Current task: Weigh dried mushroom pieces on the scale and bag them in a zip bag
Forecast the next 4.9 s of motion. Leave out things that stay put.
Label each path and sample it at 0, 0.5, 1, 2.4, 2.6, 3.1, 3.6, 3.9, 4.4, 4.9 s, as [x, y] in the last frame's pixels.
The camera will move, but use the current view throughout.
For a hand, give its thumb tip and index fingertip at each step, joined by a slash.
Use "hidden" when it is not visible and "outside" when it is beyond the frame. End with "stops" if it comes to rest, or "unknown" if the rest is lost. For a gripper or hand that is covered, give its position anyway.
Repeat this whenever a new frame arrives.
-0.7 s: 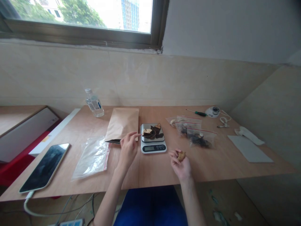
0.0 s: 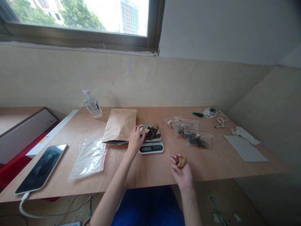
round dark mushroom piece: [181, 162] [178, 162] [182, 162] [184, 157] stops
small dark mushroom piece: hidden hidden hidden hidden [174, 158] [175, 159] [167, 157] [167, 159] [155, 136] [154, 136]
left hand: [144, 131]/[143, 127] [151, 139]/[151, 136] [152, 139]/[154, 136] [110, 166]/[114, 161] [106, 165]/[104, 158] [105, 164]/[103, 158] stops
right hand: [178, 158]/[180, 157] [177, 155]/[177, 155] [180, 156]/[181, 156] [158, 143]/[155, 133] [171, 151]/[168, 144] [174, 161]/[172, 156] [169, 151]/[165, 150] [166, 158]/[164, 155] [155, 139]/[153, 139] [159, 140]/[158, 135]

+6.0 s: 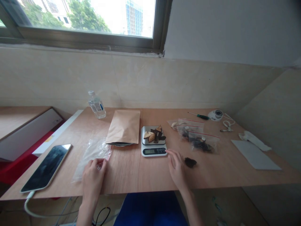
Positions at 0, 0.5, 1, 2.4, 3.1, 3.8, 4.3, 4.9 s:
clear zip bag with red seal: hidden hidden hidden hidden [93, 158] [135, 156] [140, 164] [151, 167]
round dark mushroom piece: [190, 162] [190, 162] [190, 162] [163, 140] [156, 138] hidden hidden hidden
left hand: [106, 161]/[105, 163] [117, 153]/[117, 144] [116, 149]/[120, 142] [107, 160]/[105, 162] [107, 162]/[105, 164] [137, 179]/[138, 176] [142, 177]/[144, 175] [147, 173]/[146, 162]
right hand: [170, 156]/[165, 151] [163, 156]/[158, 151] [156, 142]/[154, 140] [161, 143]/[161, 136] [164, 171]/[159, 165] [141, 175]/[137, 167] [146, 174]/[142, 175] [150, 169]/[147, 171]

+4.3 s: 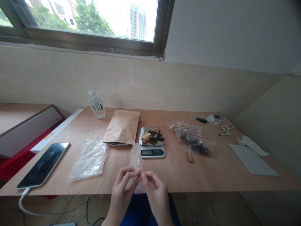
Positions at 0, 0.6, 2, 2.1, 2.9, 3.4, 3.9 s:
clear zip bag with red seal: [137, 164] [147, 168] [135, 148] [135, 148] [137, 150] [133, 150] [132, 151]
bunch of dried mushroom pieces: [152, 136] [152, 136] [153, 136] [153, 136] [147, 139] stops
left hand: [138, 178]/[140, 175] [143, 173]/[143, 163] [131, 148]/[129, 153] [131, 148]/[130, 153] [131, 148]/[131, 154] [124, 150]/[126, 154] [124, 150]/[126, 156]
right hand: [142, 174]/[138, 176] [146, 170]/[143, 172] [157, 138]/[160, 135] [159, 139]/[161, 136] [147, 142]/[145, 143] [142, 143]/[142, 133] [146, 139]/[145, 138]

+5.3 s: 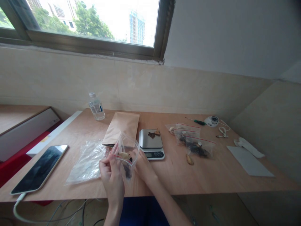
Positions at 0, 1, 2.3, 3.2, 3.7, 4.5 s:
clear zip bag with red seal: [126, 158] [130, 158] [137, 161] [140, 154] [148, 162] [150, 162]
bunch of dried mushroom pieces: [126, 160] [132, 161] [137, 158] [138, 154] [147, 166] [150, 168]
left hand: [113, 156]/[114, 160] [116, 154]/[118, 160] [124, 153]/[128, 156] [130, 157]/[133, 162] [134, 155]/[135, 151] [136, 154]/[138, 153]
right hand: [132, 161]/[127, 159] [152, 135]/[153, 131] [138, 140]/[134, 143] [148, 155]/[149, 142] [165, 155]/[155, 153] [165, 153]/[163, 152]

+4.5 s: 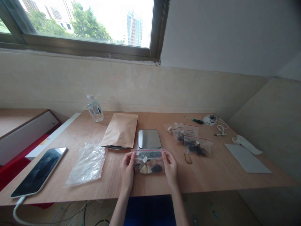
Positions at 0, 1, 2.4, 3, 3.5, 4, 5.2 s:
left hand: [134, 155]/[136, 154] [132, 155]/[134, 155] [137, 156]/[137, 156] [138, 156]/[137, 156] [138, 157]/[138, 156] [139, 158]/[139, 157] [141, 159]/[141, 159]
right hand: [163, 153]/[161, 152] [167, 153]/[165, 154] [165, 154]/[164, 153] [166, 154]/[164, 153] [162, 155]/[160, 155] [164, 155]/[161, 155] [160, 158]/[160, 158]

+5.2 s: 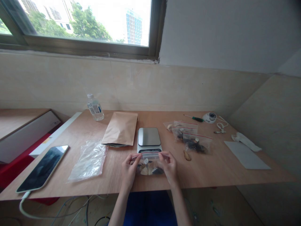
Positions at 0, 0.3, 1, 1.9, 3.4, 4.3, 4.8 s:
left hand: [141, 156]/[141, 156] [142, 156]/[142, 153] [143, 157]/[143, 156] [145, 157]/[146, 157] [146, 159]/[148, 159] [148, 159]/[148, 159] [138, 153]/[147, 156]
right hand: [160, 155]/[159, 155] [159, 154]/[158, 154] [158, 156]/[157, 156] [155, 157]/[155, 159] [153, 158]/[151, 159] [151, 159]/[150, 161] [155, 155]/[154, 157]

